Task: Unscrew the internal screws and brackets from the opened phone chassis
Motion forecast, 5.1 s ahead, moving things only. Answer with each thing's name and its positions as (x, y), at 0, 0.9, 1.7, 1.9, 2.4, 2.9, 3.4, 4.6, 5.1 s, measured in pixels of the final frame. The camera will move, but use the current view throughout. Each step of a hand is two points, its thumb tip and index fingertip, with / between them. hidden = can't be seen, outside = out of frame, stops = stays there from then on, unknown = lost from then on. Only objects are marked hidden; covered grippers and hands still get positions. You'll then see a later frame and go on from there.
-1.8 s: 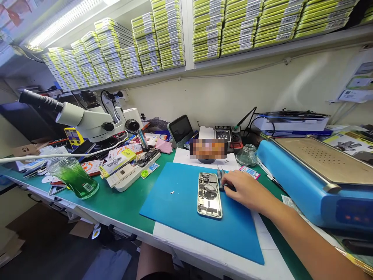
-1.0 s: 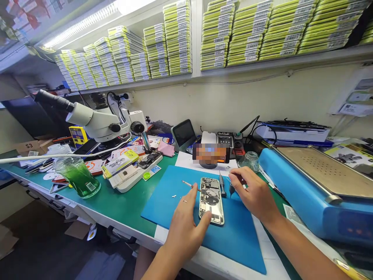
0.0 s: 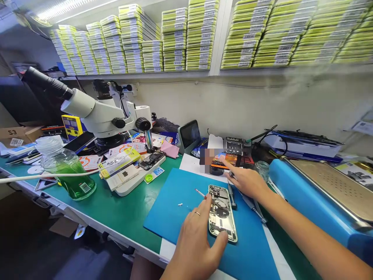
gray precision screwdriver: (233, 176) (258, 219) (196, 191) (195, 193) (195, 194) (239, 190) (243, 188) (237, 190) (236, 189)
lit cigarette: (201, 194) (196, 192) (167, 184) (168, 183) (167, 184) (207, 169) (213, 168) (214, 172) (214, 172)
left hand: (222, 233)/(210, 196) (213, 226)/(202, 191) (174, 216)/(173, 182) (175, 216)/(174, 182) (173, 216)/(175, 182) (212, 204)/(216, 169) (214, 198)/(215, 165) (215, 200)/(220, 169) (216, 198)/(221, 171)
right hand: (224, 171)/(223, 165) (249, 220)/(248, 201) (192, 194)/(191, 182) (192, 196)/(190, 184) (191, 197)/(192, 184) (231, 191)/(236, 176) (236, 189)/(246, 176) (232, 188)/(240, 177) (230, 189)/(239, 177)

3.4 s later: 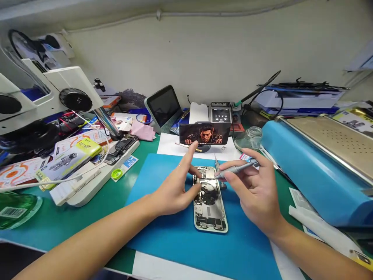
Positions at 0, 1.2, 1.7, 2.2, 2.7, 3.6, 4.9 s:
gray precision screwdriver: (236, 169) (227, 171) (226, 171) stops
left hand: (199, 184)/(196, 143) (200, 187)/(203, 148) (201, 184)/(205, 150) stops
right hand: (226, 171)/(239, 151) (220, 171)/(231, 152) (218, 172)/(229, 153) (218, 172)/(230, 153) (216, 173)/(228, 154) stops

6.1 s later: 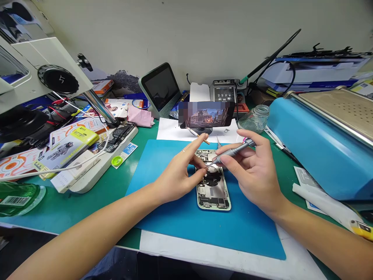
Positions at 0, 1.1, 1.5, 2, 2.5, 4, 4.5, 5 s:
gray precision screwdriver: (231, 152) (231, 152) (231, 152) (230, 152) (230, 153) (243, 149) (244, 152) (231, 161)
lit cigarette: (198, 136) (198, 136) (197, 136) (197, 136) (197, 136) outside hidden hidden
left hand: (204, 170)/(208, 132) (204, 171)/(208, 132) (204, 169)/(206, 132) (203, 169)/(207, 132) (204, 170)/(206, 132) outside/(74, 266) unknown
right hand: (221, 154)/(235, 133) (222, 154)/(236, 133) (222, 155)/(236, 133) (221, 154)/(235, 133) (221, 154)/(235, 134) (234, 150)/(241, 129) (232, 155)/(241, 131) (223, 165)/(229, 136)

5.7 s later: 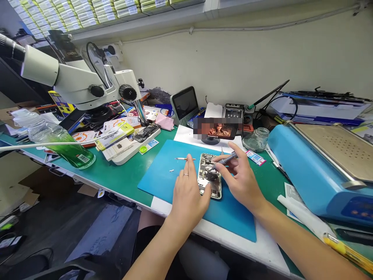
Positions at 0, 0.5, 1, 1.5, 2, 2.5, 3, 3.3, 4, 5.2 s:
gray precision screwdriver: (225, 160) (224, 161) (217, 162) (213, 164) (210, 165) (209, 165) (208, 166) (209, 164) (204, 162) (201, 165)
right hand: (217, 163)/(225, 142) (216, 163)/(224, 142) (210, 165)/(218, 149) (207, 167)/(210, 148) (205, 168)/(207, 150) (204, 169)/(206, 150) (205, 170)/(203, 150) (206, 169)/(207, 145) (207, 164)/(201, 147) (207, 166)/(195, 154)

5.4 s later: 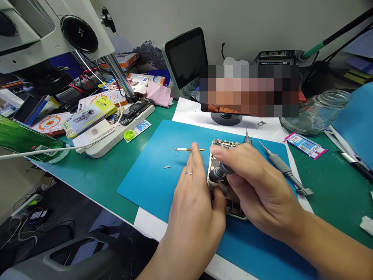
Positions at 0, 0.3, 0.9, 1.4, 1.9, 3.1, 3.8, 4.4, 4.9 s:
gray precision screwdriver: (220, 172) (219, 172) (218, 170) (218, 177) (225, 176) (229, 175) (234, 168) (232, 169) (231, 170)
left hand: (213, 185)/(199, 144) (212, 184)/(198, 143) (213, 185)/(201, 144) (216, 184)/(194, 144) (216, 181)/(193, 144) stops
right hand: (230, 173)/(206, 152) (226, 173)/(205, 152) (222, 173)/(207, 153) (225, 178)/(205, 165) (227, 176)/(210, 155) (226, 173)/(227, 141) (234, 166)/(235, 130) (230, 169)/(228, 140) (229, 170)/(226, 145)

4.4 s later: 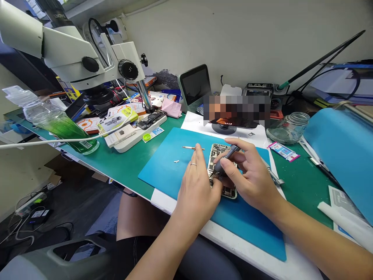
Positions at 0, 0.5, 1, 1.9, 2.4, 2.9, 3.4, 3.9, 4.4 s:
gray precision screwdriver: (224, 159) (223, 160) (223, 160) (224, 160) (224, 160) (226, 160) (231, 158) (232, 158) (233, 156)
right hand: (222, 159)/(222, 141) (222, 160)/(220, 143) (222, 160)/(220, 144) (222, 160)/(221, 144) (223, 159)/(222, 142) (223, 160)/(223, 143) (229, 156)/(231, 140) (231, 156)/(232, 139) (232, 154)/(235, 137)

